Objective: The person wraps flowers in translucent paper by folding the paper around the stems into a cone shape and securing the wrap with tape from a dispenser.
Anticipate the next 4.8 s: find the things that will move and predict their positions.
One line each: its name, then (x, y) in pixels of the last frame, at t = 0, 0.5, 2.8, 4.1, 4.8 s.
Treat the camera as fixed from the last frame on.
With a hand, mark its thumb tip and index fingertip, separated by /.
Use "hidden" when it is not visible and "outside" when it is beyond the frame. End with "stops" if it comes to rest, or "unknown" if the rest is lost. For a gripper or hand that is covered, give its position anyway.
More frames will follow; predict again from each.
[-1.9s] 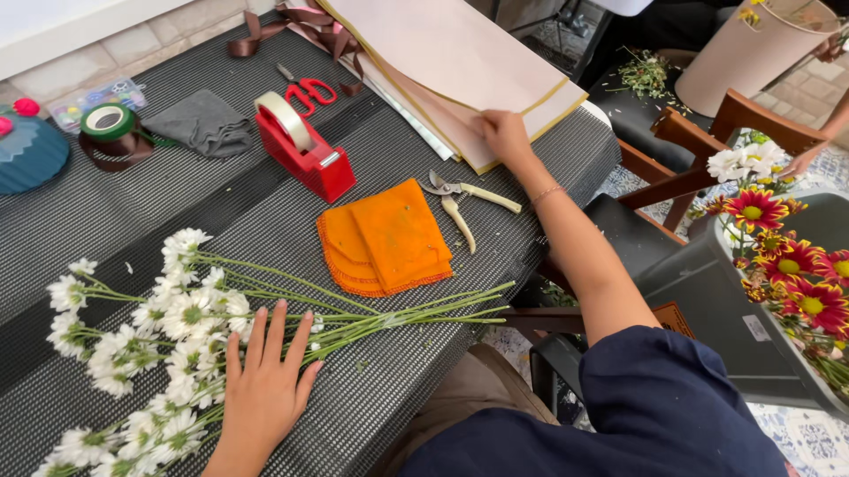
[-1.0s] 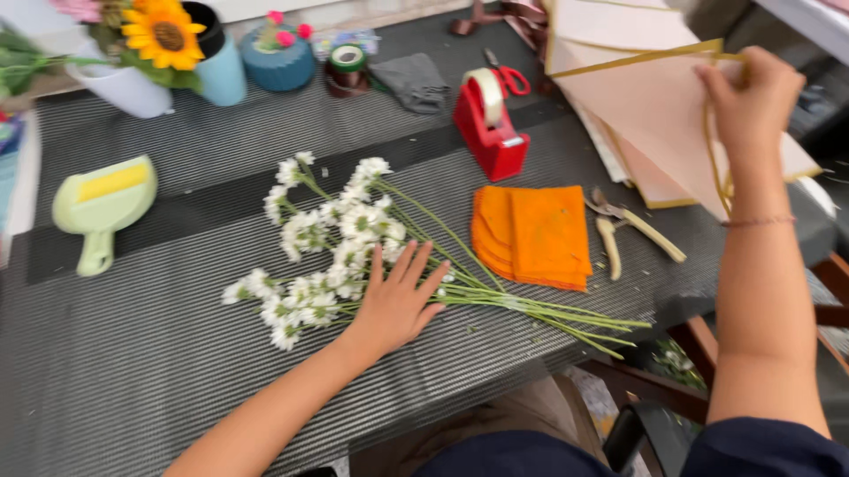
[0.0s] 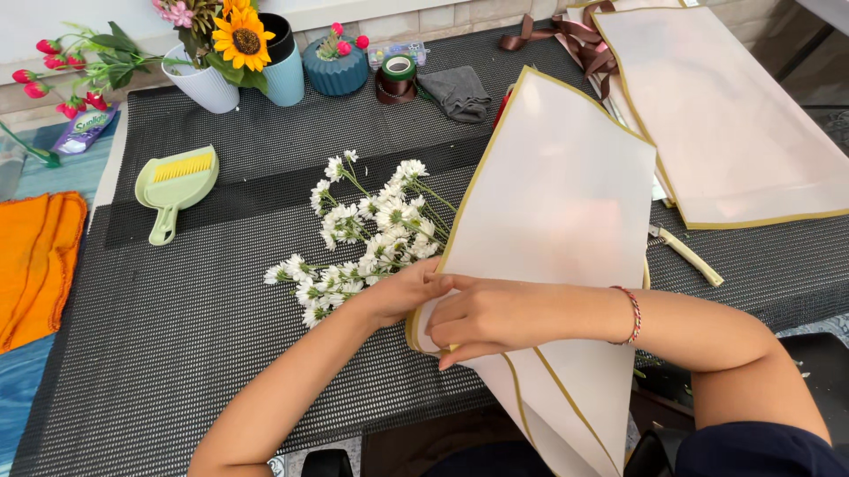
bunch of white flowers: (375, 245) (375, 245) hidden (633, 159) (617, 143)
translucent gold-edged wrapping sheet: (550, 245) (461, 223) (378, 299) (398, 271) (406, 284)
left hand: (461, 277)/(478, 266) (409, 262)/(417, 250) (281, 441)/outside (383, 317)/(349, 272) (404, 301)/(374, 244)
right hand: (437, 368)/(454, 349) (488, 322)/(492, 311) (762, 218)/(767, 215) (606, 241)/(625, 238) (630, 221)/(627, 217)

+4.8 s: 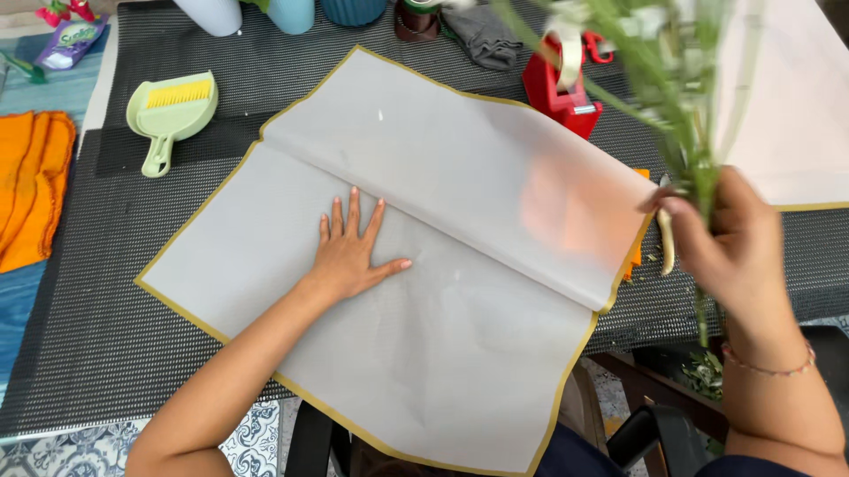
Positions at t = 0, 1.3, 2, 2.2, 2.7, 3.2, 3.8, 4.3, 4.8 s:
bunch of white flowers: (677, 106) (329, 178) (335, 184) (335, 184) (335, 184) (335, 184) (335, 184) (335, 179) (336, 172)
small folded orange cloth: (597, 212) (597, 212) (597, 212) (597, 212) (597, 212) (675, 135) (718, 132) stops
left hand: (409, 263)/(381, 201) (384, 252)/(366, 220) (381, 251)/(364, 220) (382, 251)/(365, 219) (381, 255)/(363, 224) (384, 253)/(362, 221) (381, 253)/(363, 220) (368, 243)/(348, 238) (416, 248)/(413, 203)
right hand: (672, 199)/(669, 194) (424, 244)/(444, 232) (565, 147)/(587, 106) (562, 120)/(587, 101) (611, 181)/(622, 159) (699, 116)/(706, 120) (514, 294)/(515, 237) (527, 277)/(513, 256) (520, 284)/(520, 238)

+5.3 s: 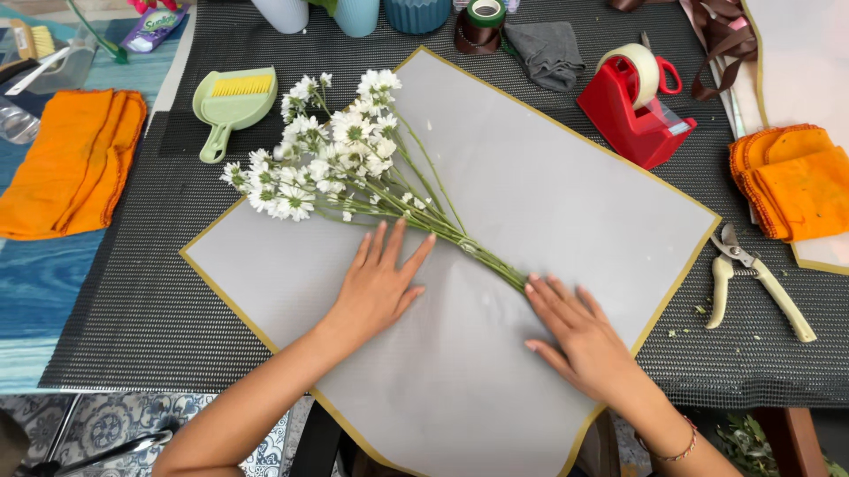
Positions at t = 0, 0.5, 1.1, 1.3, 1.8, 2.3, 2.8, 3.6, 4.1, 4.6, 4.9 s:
translucent gold-edged wrapping sheet: (458, 258) (458, 258) (466, 225) (465, 216) (466, 204) (466, 199) (471, 203) (464, 199) (456, 192) (460, 198) (461, 198)
left hand: (420, 289)/(432, 238) (324, 398)/(379, 371) (348, 247)/(337, 253) (362, 229)/(337, 239) (385, 216)/(381, 193) (473, 269)/(488, 232) (458, 262)/(472, 208) (478, 258)/(462, 236) (474, 240)/(448, 234) (461, 234)/(459, 220) (459, 229)/(452, 228)
right hand: (529, 344)/(526, 289) (567, 462)/(521, 422) (595, 300)/(600, 327) (598, 293)/(602, 319) (590, 289)/(617, 319) (581, 264)/(595, 226) (529, 222)/(521, 207) (523, 217)/(518, 206) (567, 213)/(555, 183) (573, 243)/(571, 212) (614, 236)/(608, 203)

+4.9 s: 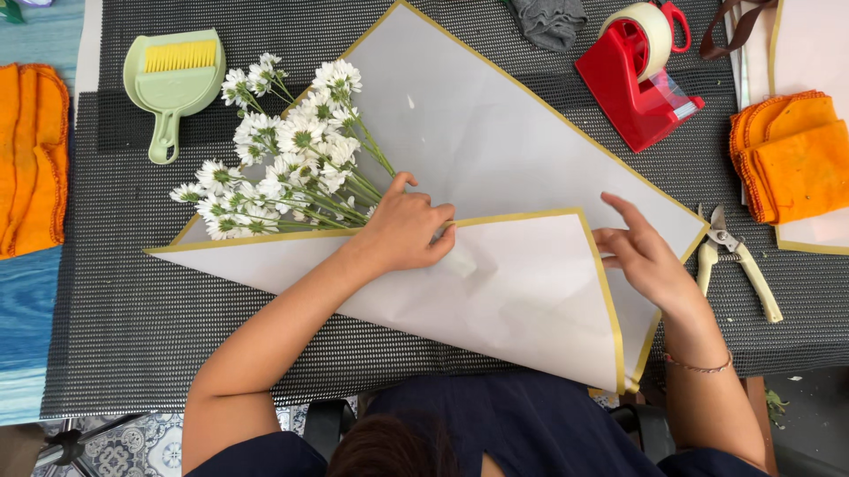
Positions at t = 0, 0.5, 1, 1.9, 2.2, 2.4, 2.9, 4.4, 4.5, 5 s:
bunch of white flowers: (302, 166) (302, 166) (302, 166) (302, 166) (302, 166) (302, 166) (290, 178) (660, 186) (605, 211) (605, 211)
translucent gold-edged wrapping sheet: (451, 199) (448, 201) (448, 200) (458, 194) (459, 197) (453, 198) (447, 197) (433, 227) stops
left hand: (449, 231)/(442, 227) (447, 234)/(431, 234) (449, 237)/(433, 234) (449, 235)/(448, 217) (454, 274)/(424, 236) (451, 264)/(424, 242) (441, 240)/(422, 240) (328, 322)/(313, 334) (327, 327)/(316, 337) (320, 332)/(305, 339)
right hand: (607, 234)/(602, 194) (615, 202)/(633, 202) (615, 174)/(657, 186) (477, 318)/(460, 274) (495, 280)/(493, 227) (528, 243)/(520, 242) (533, 240)/(514, 239) (713, 267)/(713, 239) (685, 288)/(640, 258) (561, 300)/(572, 317)

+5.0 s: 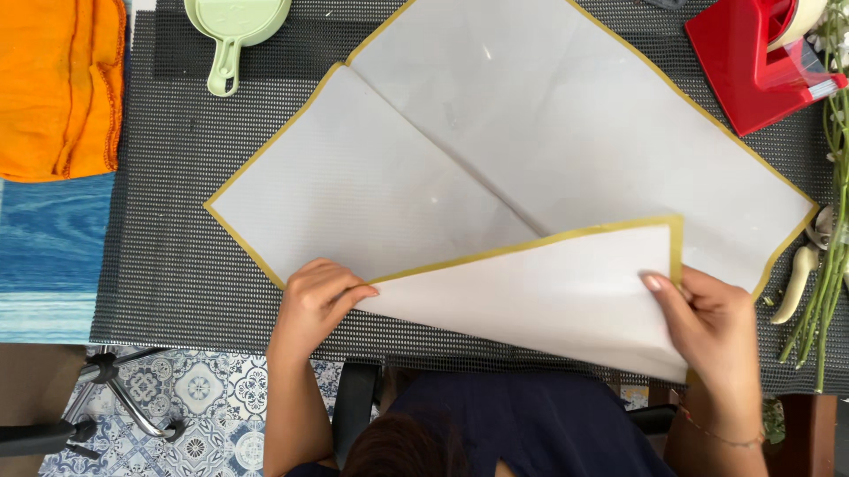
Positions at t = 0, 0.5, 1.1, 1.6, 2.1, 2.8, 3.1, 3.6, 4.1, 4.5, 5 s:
translucent gold-edged wrapping sheet: (511, 192) (512, 186) (500, 185) (510, 190) (500, 193) (498, 190) (496, 191) (502, 192) (504, 191) (495, 188) (496, 183)
left hand: (379, 290)/(361, 296) (353, 288)/(328, 294) (277, 188)/(259, 188) (256, 130)/(259, 143) (224, 144)/(205, 101) (225, 112)/(215, 100) (236, 112)/(224, 96) (493, 285)/(520, 252) (490, 298)/(515, 252) (484, 301)/(510, 241) (487, 302)/(526, 253)
right hand: (642, 288)/(652, 307) (599, 243)/(607, 267) (639, 276)/(635, 296) (612, 325)/(618, 339) (616, 337)/(643, 360) (608, 338)/(625, 355) (607, 329)/(627, 352) (611, 332)/(637, 356) (553, 306)/(541, 267) (544, 310)/(533, 270) (643, 253)/(660, 206)

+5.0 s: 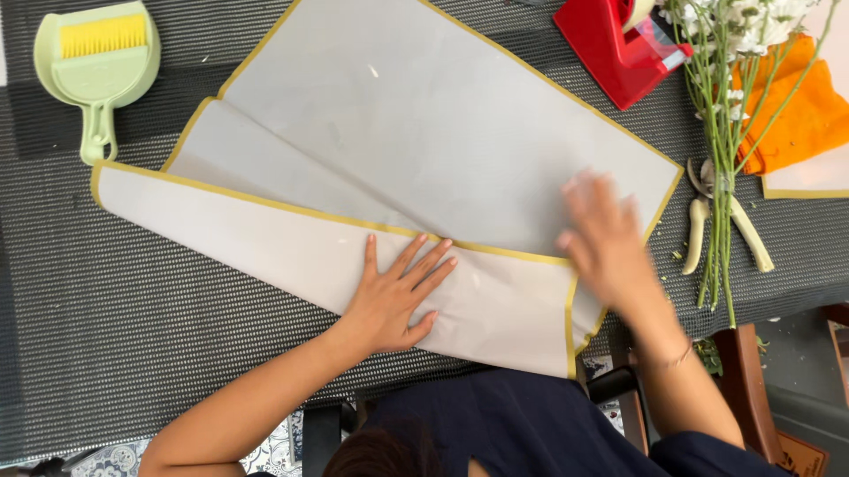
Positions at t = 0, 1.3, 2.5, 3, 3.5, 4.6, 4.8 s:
right hand: (562, 237)/(566, 191) (618, 172)/(657, 164) (657, 27)/(666, 54) (678, 24)/(674, 45) (682, 42)/(698, 22) (657, 74)/(662, 70) (577, 124)/(572, 124)

